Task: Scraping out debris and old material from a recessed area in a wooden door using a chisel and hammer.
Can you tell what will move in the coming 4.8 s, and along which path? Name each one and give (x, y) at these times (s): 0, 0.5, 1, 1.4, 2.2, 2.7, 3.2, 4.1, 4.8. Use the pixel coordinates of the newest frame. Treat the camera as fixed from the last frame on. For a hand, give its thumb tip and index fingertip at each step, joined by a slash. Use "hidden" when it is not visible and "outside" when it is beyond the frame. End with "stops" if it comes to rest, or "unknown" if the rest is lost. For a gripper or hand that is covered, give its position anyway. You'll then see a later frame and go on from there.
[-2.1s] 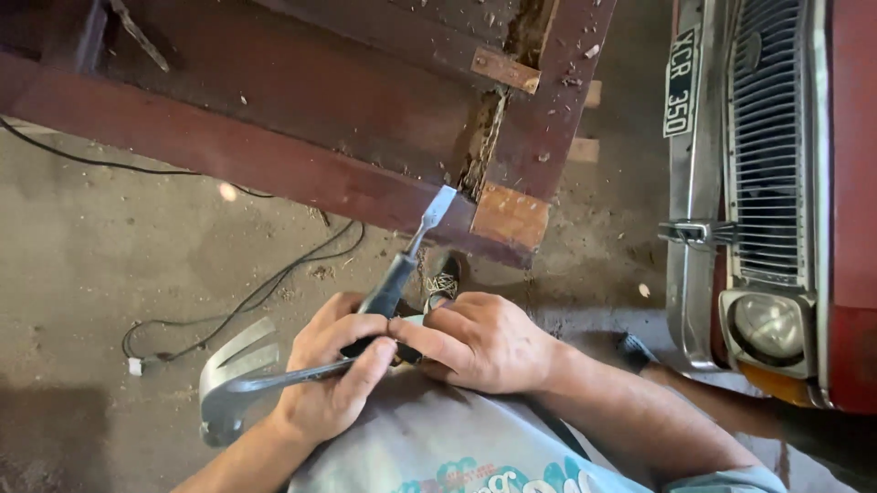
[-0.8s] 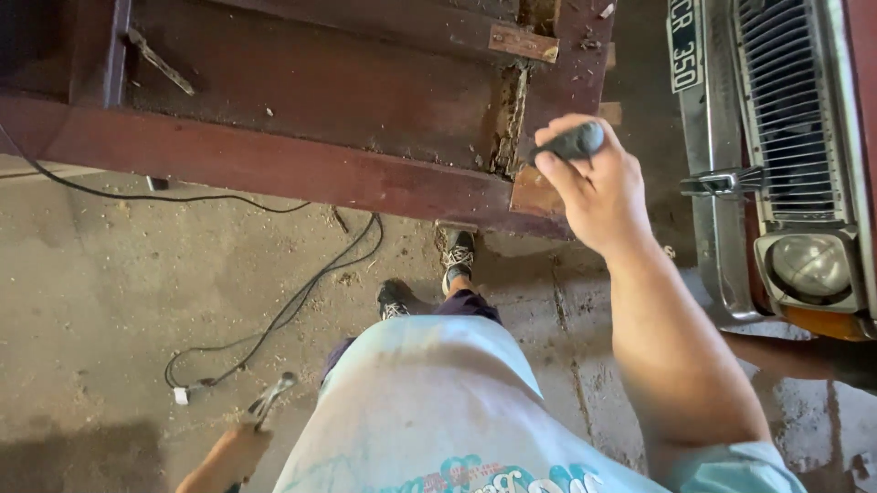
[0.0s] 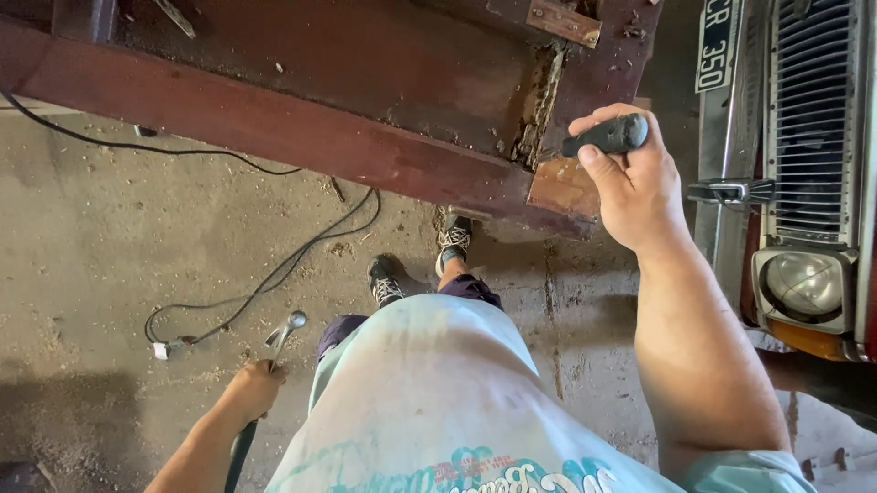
claw hammer with black and yellow grip: (265, 379) (253, 385) (341, 301) (463, 298) (482, 258) (504, 234) (506, 229) (521, 186) (530, 162)
black-handled wood chisel: (600, 138) (588, 147) (600, 151) (604, 144) (612, 132) (590, 125) (606, 97) hidden (599, 57)
left hand: (283, 368)/(281, 385) (267, 392)/(269, 405) (341, 361)/(320, 339) (436, 364)/(411, 333) (455, 336)/(433, 318) (472, 301)/(450, 282) (479, 298)/(463, 278) (492, 265)/(483, 234) (497, 239)/(487, 210)
right hand: (583, 146)/(586, 130) (568, 162)/(574, 138) (578, 168)/(583, 144) (572, 172)/(585, 132) (583, 150)/(590, 118) (569, 144)/(572, 120) (589, 129)/(589, 103) (581, 90)/(603, 71) (579, 69)/(591, 45)

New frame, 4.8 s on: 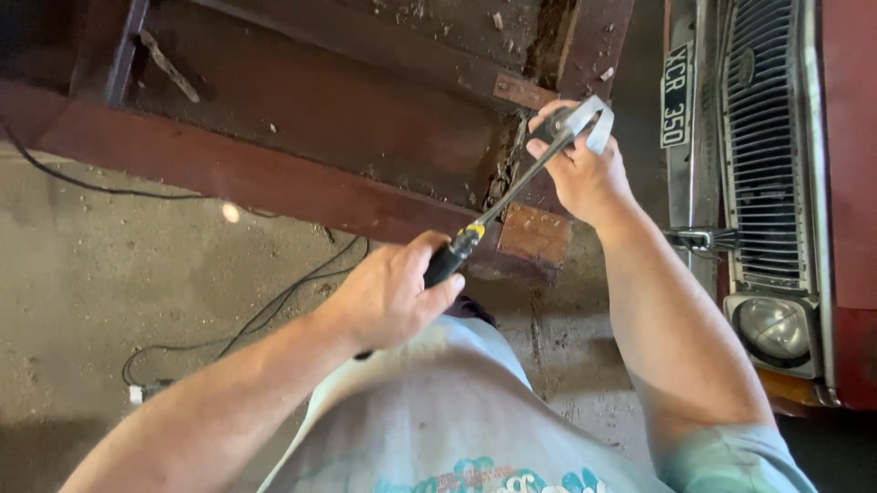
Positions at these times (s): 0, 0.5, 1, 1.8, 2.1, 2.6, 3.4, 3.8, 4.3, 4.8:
claw hammer with black and yellow grip: (485, 219) (467, 206) (459, 200) (481, 197) (480, 194) (474, 185) (480, 169) (476, 159) (476, 159) (480, 143)
black-handled wood chisel: (548, 130) (559, 126) (566, 103) (544, 111) (543, 114) (543, 105) (543, 90) (563, 77) (554, 71) (550, 65)
left hand: (456, 287)/(450, 261) (443, 273)/(436, 250) (439, 264)/(430, 259) (452, 258)/(448, 241) (457, 247)/(443, 250) (451, 245)/(438, 245) (456, 229)/(449, 212) (449, 226)/(447, 212) (453, 219)/(435, 221) (456, 206)/(453, 197)
right hand: (532, 139)/(541, 120) (536, 135)/(552, 117) (535, 122)/(556, 93) (533, 122)/(543, 110) (533, 129)/(544, 115) (539, 97)/(553, 75) (529, 105)/(542, 99) (543, 88)/(567, 74) (538, 73)/(553, 60) (532, 81)/(543, 71)

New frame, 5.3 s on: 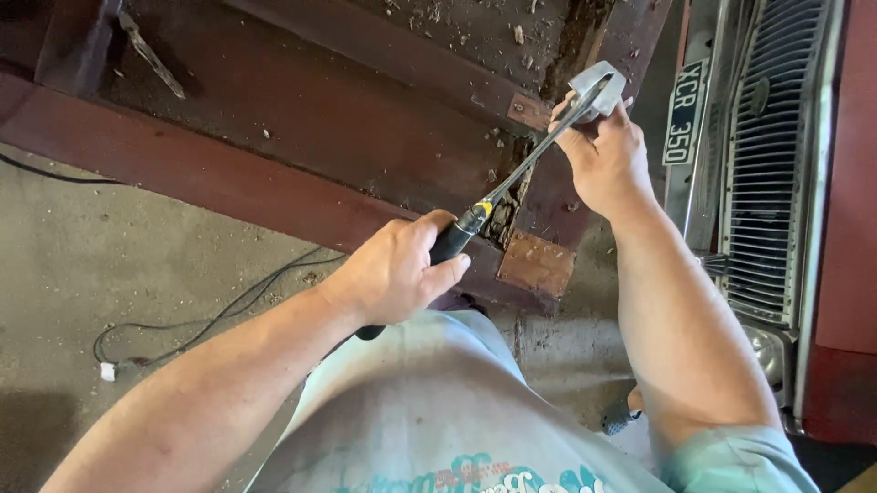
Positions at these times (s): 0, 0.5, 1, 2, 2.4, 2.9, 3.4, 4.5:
claw hammer with black and yellow grip: (491, 201) (483, 203) (452, 187) (478, 177) (478, 178) (482, 175) (495, 170) (466, 183)
black-handled wood chisel: (578, 112) (600, 108) (600, 100) (561, 113) (565, 111) (564, 101) (570, 110) (583, 125)
left hand: (462, 261)/(457, 246) (458, 272)/(453, 253) (410, 249)/(414, 232) (429, 232)/(434, 219) (433, 235)/(439, 220) (441, 232)/(439, 219) (460, 225)/(447, 229) (438, 237)/(415, 238)
right hand: (559, 122)/(575, 108) (585, 114)/(599, 91) (573, 114)/(595, 87) (557, 118)/(570, 97) (558, 108)/(571, 86) (556, 109)/(562, 96) (559, 117)/(564, 108) (561, 137)/(572, 112)

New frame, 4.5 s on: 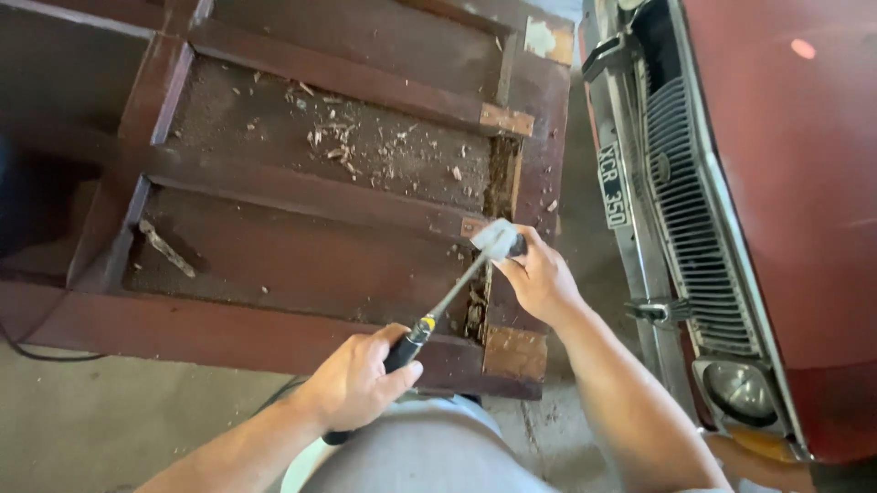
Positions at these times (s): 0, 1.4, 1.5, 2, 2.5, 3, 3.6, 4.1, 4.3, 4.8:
black-handled wood chisel: (515, 246) (499, 245) (496, 248) (495, 247) (537, 236) (493, 245) (488, 239) (492, 235) (489, 235) (490, 244)
left hand: (418, 364)/(401, 367) (408, 374)/(409, 359) (413, 372)/(415, 358) (415, 376)/(415, 360) (406, 375)/(408, 362) (401, 374)/(403, 360) (405, 365)/(408, 353) (408, 361)/(408, 351) (410, 360)/(407, 349) (411, 360)/(414, 345)
right hand: (500, 259)/(505, 236) (491, 246)/(502, 224) (489, 254)/(489, 243) (490, 252)/(491, 242) (512, 239)/(526, 228) (494, 242)/(501, 220) (481, 243)/(486, 230) (479, 243)/(483, 233) (475, 242)/(482, 235) (490, 241)/(496, 231)

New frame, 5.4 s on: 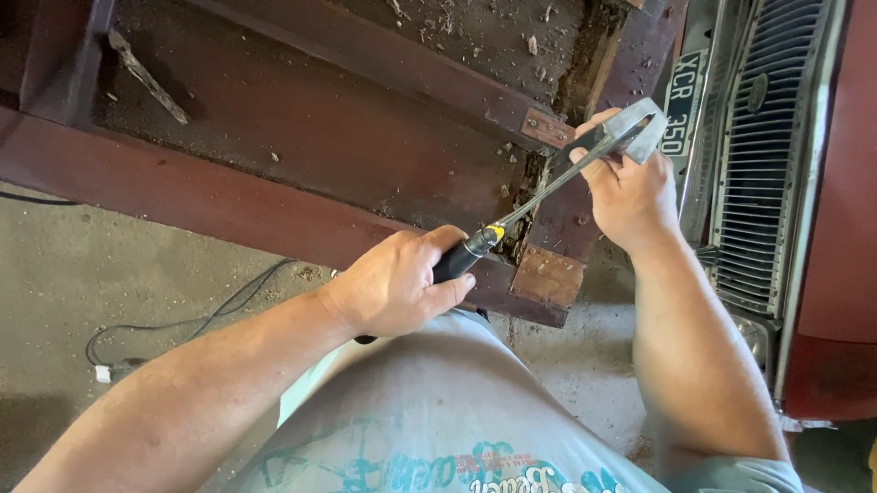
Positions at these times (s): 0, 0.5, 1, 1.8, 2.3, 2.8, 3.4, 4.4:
claw hammer with black and yellow grip: (507, 222) (501, 218) (490, 225) (481, 223) (476, 228) (479, 230) (476, 232) (473, 237)
black-handled wood chisel: (581, 145) (581, 139) (578, 150) (592, 151) (614, 143) (624, 141) (578, 145) (618, 139)
left hand: (464, 283)/(464, 264) (462, 282)/(460, 265) (454, 285)/(453, 267) (444, 285)/(444, 264) (433, 292)/(436, 269) (439, 291)/(442, 268) (435, 292)/(438, 273) (426, 298)/(426, 282)
right hand: (576, 147)/(589, 128) (569, 145)/(577, 134) (563, 161)/(574, 144) (560, 159)/(591, 142) (591, 157)/(605, 135) (596, 146)/(616, 127) (566, 149)/(588, 123) (588, 141)/(609, 126)

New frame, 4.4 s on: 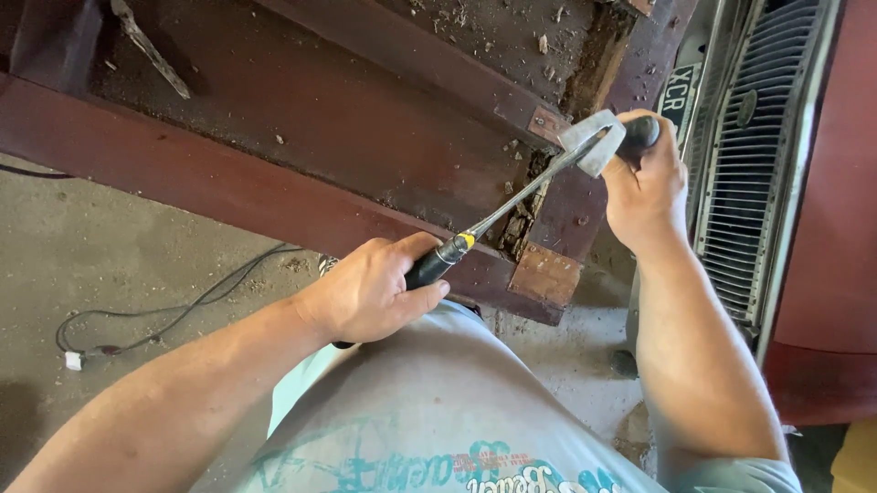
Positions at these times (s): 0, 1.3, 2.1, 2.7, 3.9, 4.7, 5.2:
claw hammer with black and yellow grip: (480, 230) (314, 150) stops
black-handled wood chisel: (630, 138) (565, 304) (579, 300) (573, 298) (553, 327) (494, 293) (518, 282)
left hand: (437, 287)/(435, 272) (505, 254)/(532, 204) (525, 256)/(539, 222) (483, 339)/(499, 274) (542, 332)/(527, 309) (479, 345)/(477, 299) (527, 324)/(508, 279)
right hand: (601, 139)/(621, 125) (554, 316)/(564, 313) (569, 310)/(571, 292) (561, 307)/(563, 294) (554, 345)/(549, 315) (504, 311)/(503, 274) (526, 295)/(527, 266)

